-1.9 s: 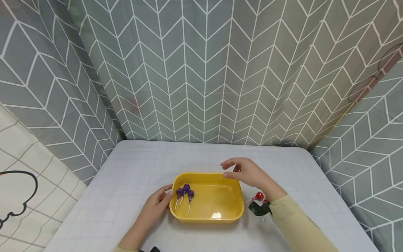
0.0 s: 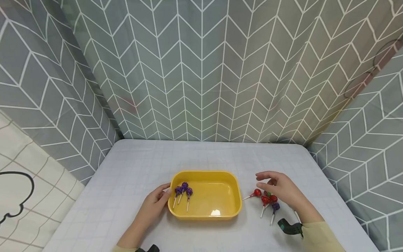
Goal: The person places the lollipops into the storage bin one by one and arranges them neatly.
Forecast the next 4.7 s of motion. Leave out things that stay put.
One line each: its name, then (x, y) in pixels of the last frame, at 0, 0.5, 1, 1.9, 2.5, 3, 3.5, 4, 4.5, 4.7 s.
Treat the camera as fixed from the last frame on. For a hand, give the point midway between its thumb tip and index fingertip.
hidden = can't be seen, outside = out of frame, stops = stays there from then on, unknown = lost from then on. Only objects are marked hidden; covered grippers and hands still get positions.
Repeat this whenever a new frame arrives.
right hand: (257, 183) (266, 191) (272, 196) (278, 205) (274, 208) (273, 209) (272, 208) (273, 207) (273, 203) (272, 202)

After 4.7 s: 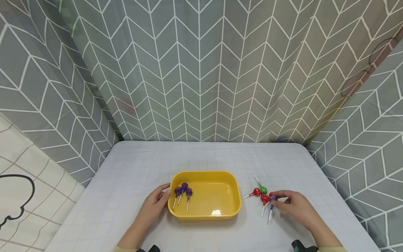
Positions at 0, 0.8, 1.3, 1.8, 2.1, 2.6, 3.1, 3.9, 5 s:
purple lollipop: (273, 203) (268, 200) (264, 196) (259, 193) (255, 191) (251, 188) (245, 186) (237, 183) (222, 181)
right hand: (271, 201) (267, 198) (263, 194) (256, 191) (254, 190) (249, 187) (244, 184) (235, 181) (220, 180)

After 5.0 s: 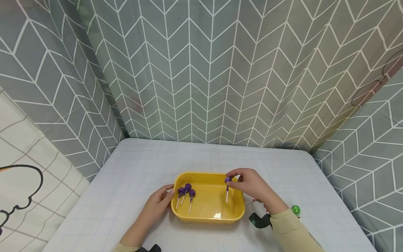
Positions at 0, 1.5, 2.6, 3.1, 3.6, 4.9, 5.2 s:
purple lollipop: (228, 184) (212, 181) (205, 180) (203, 182) (200, 186) (197, 191) (196, 191)
right hand: (225, 183) (209, 179) (202, 179) (200, 180) (197, 184) (194, 190) (194, 190)

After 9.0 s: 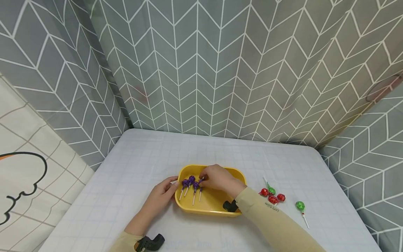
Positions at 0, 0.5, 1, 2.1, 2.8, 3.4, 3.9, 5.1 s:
right hand: (198, 184) (199, 183) (199, 182) (211, 169) (235, 167) (255, 170) (268, 175) (303, 199)

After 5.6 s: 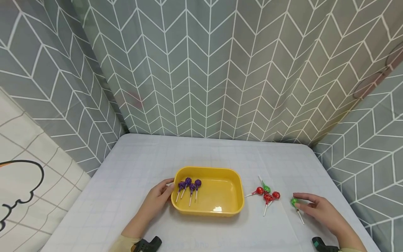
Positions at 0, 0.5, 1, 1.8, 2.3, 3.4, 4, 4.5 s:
green lollipop: (296, 206) (296, 206) (296, 207) (295, 203) (294, 199) (279, 189) (265, 181) (253, 177)
right hand: (296, 202) (296, 203) (296, 204) (295, 200) (293, 196) (279, 186) (263, 179) (252, 176)

